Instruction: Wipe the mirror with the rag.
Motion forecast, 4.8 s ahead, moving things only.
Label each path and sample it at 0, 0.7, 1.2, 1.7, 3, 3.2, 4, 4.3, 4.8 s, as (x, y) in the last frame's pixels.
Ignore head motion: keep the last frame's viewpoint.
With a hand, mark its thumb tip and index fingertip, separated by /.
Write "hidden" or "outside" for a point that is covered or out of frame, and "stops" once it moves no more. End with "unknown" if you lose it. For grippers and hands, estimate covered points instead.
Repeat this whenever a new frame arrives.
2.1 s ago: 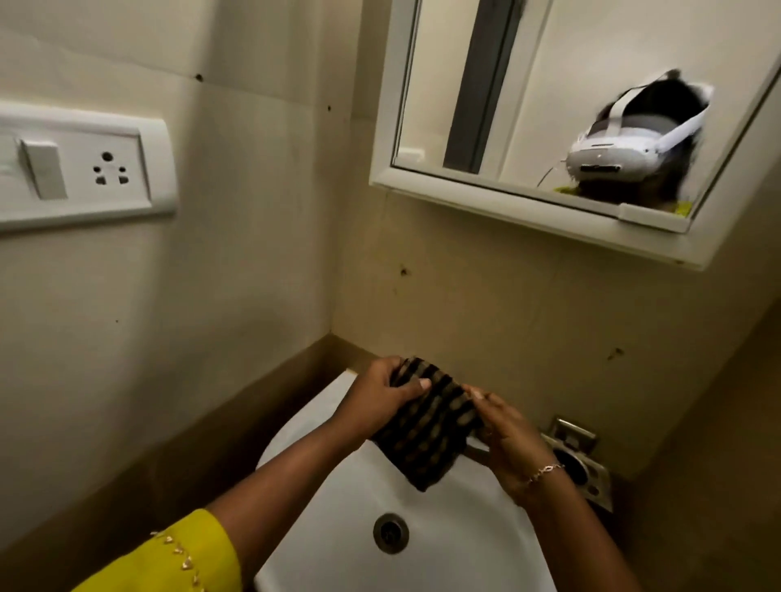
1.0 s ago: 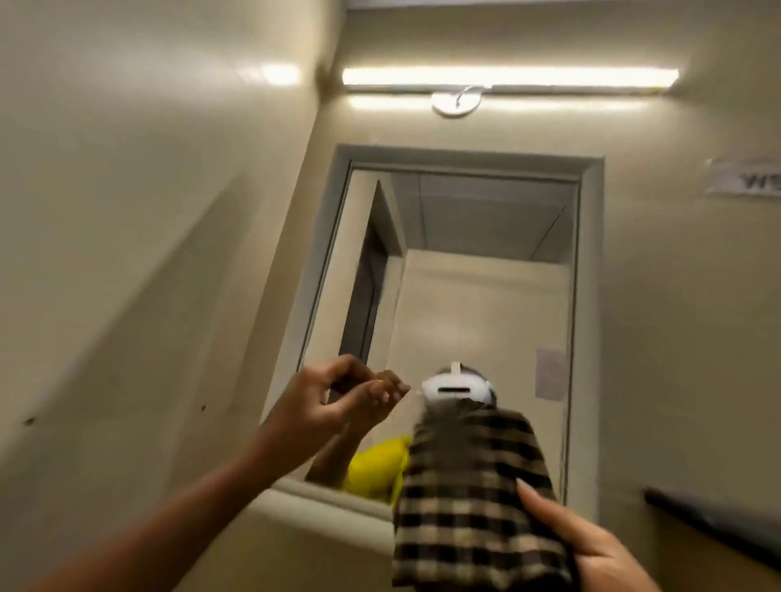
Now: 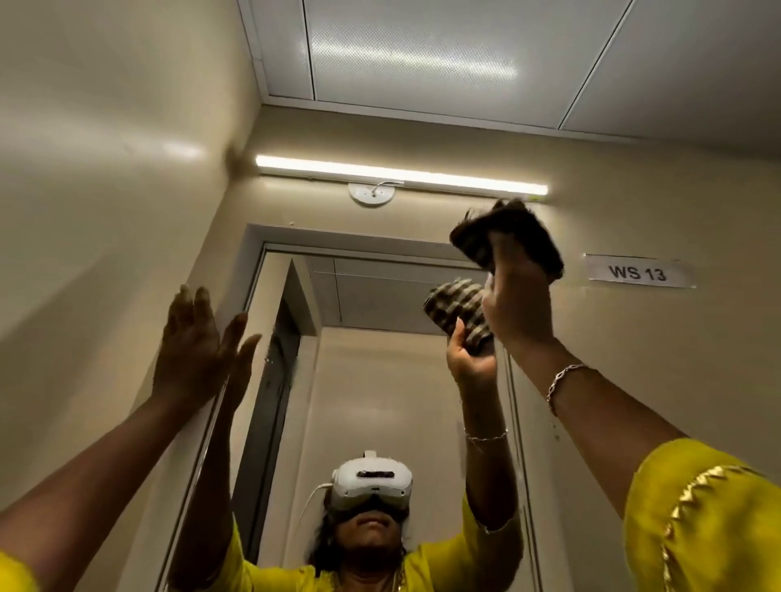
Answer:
black and tan checkered rag: (510, 239) (484, 287) (484, 293) (482, 292) (285, 283) (287, 296) (438, 315) (471, 315) (454, 336)
left hand: (249, 319)/(205, 287) (266, 336)/(232, 282) (267, 337)/(231, 283) (267, 341)/(230, 282) (230, 331)/(230, 284) (239, 329)/(229, 284) (273, 350)/(233, 287) (269, 340)/(231, 285) (263, 341)/(231, 289)
right hand: (494, 273)/(492, 235) (456, 287)/(465, 258) (454, 297)/(466, 260) (449, 292)/(468, 260) (246, 295)/(254, 255) (245, 316)/(254, 269) (407, 326)/(414, 283) (442, 325)/(449, 282) (419, 346)/(438, 303)

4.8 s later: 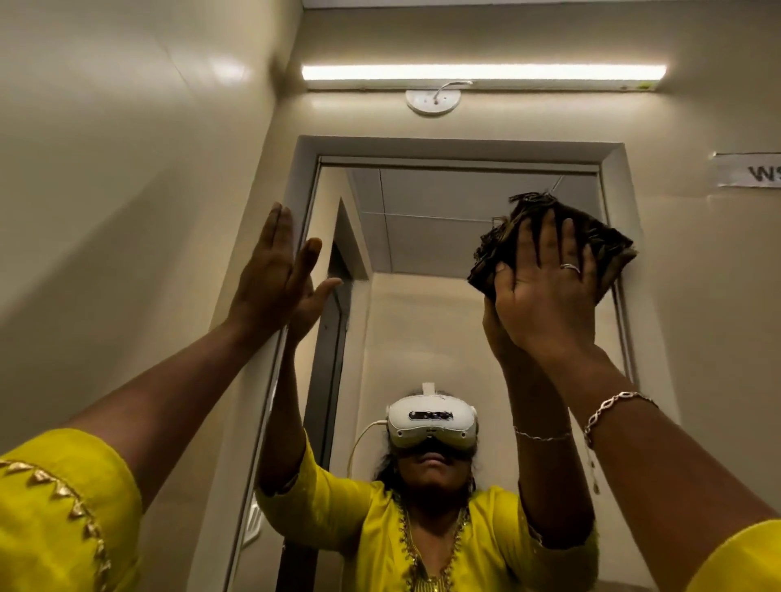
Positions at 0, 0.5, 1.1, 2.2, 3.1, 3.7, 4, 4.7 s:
black and tan checkered rag: (549, 250) (409, 238) (350, 246) (561, 258) (474, 291) (351, 268) (344, 281) (419, 312)
left hand: (328, 252)/(289, 207) (293, 238)/(285, 208) (292, 236)/(289, 207) (330, 305)/(292, 251) (339, 319)/(289, 254) (287, 294)/(276, 248) (289, 295)/(282, 251) (336, 318)/(292, 256)
right hand: (504, 262)/(526, 213) (364, 249)/(382, 200) (299, 263)/(310, 215) (520, 275)/(527, 220) (428, 304)/(453, 256) (296, 291)/(315, 234) (289, 308)/(302, 248) (380, 337)/(385, 283)

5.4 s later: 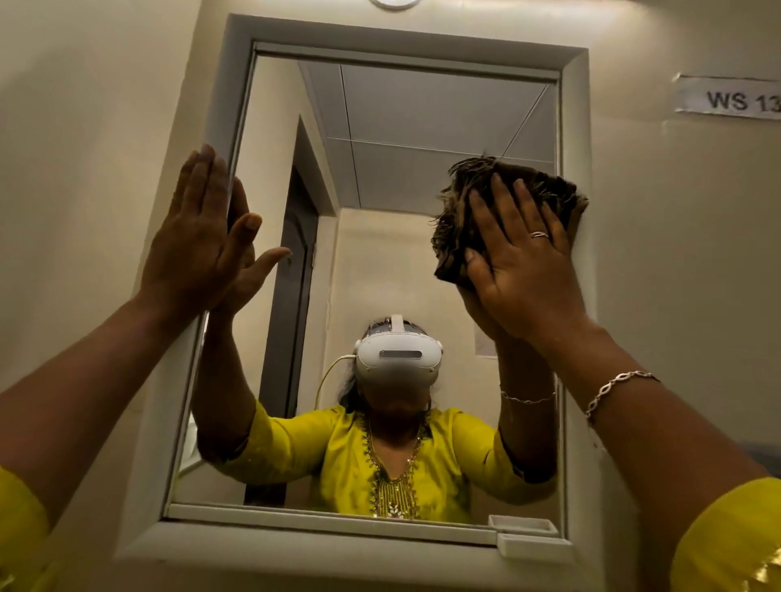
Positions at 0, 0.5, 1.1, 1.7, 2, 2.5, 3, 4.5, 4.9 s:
black and tan checkered rag: (509, 225) (534, 238) (383, 254) (279, 243) (282, 263) (406, 292) (525, 294) (258, 321) (274, 351)
left hand: (267, 217)/(222, 160) (240, 202)/(217, 155) (250, 219)/(206, 167) (178, 242)/(200, 203) (209, 262)/(202, 214) (258, 279)/(204, 216) (217, 260)/(167, 221) (122, 276)/(187, 253) (154, 284)/(189, 254)
right hand: (469, 245)/(475, 188) (489, 250)/(513, 197) (332, 269)/(362, 218) (213, 263)/(238, 213) (229, 291)/(246, 237) (362, 320)/(369, 261) (484, 318)/(494, 258) (199, 353)/(222, 287) (233, 387)/(243, 319)

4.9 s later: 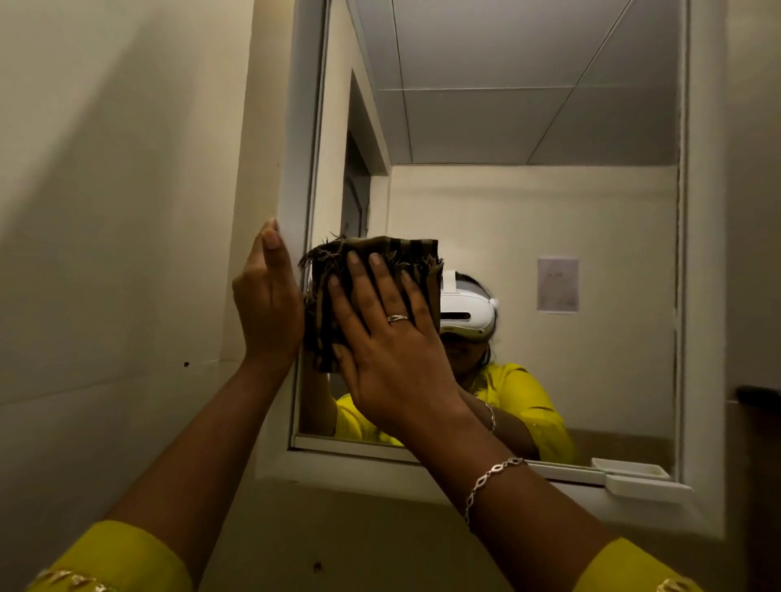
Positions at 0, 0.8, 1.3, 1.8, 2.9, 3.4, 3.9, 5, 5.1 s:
black and tan checkered rag: (372, 303) (601, 333) (642, 351) (500, 376) (344, 377) (439, 388) (558, 414) (699, 422) (703, 421)
left hand: (276, 239)/(287, 214) (273, 268)/(288, 270) (271, 268)/(287, 266) (258, 280)/(271, 266) (274, 360)/(264, 320) (413, 427)/(368, 350) (566, 520)/(535, 415) (632, 535)/(603, 432) (632, 535)/(601, 430)
right hand: (339, 336)/(341, 274) (556, 360)/(558, 294) (583, 377)/(596, 312) (445, 407)/(458, 337) (313, 422)/(305, 352) (415, 438)/(385, 382) (583, 444)/(519, 444) (735, 481)/(678, 461) (730, 474)/(678, 459)

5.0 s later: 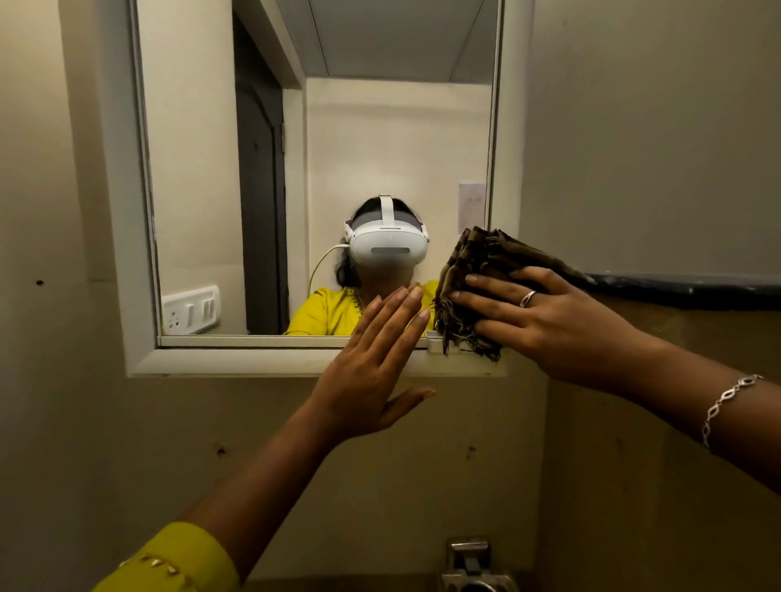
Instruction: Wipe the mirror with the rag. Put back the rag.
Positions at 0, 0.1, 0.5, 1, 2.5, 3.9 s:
black and tan checkered rag: (498, 293) (499, 291) (528, 233) (532, 321) (684, 199) (762, 278)
left hand: (439, 377)/(425, 306) (439, 377)/(424, 304) (442, 374)/(422, 300) (523, 304)/(491, 237) (663, 187)/(671, 165) (746, 285)/(702, 273)
right hand: (513, 332)/(483, 325) (509, 326)/(483, 323) (530, 271)/(498, 269) (550, 278)/(519, 259) (759, 158)/(714, 150) outside/(760, 270)

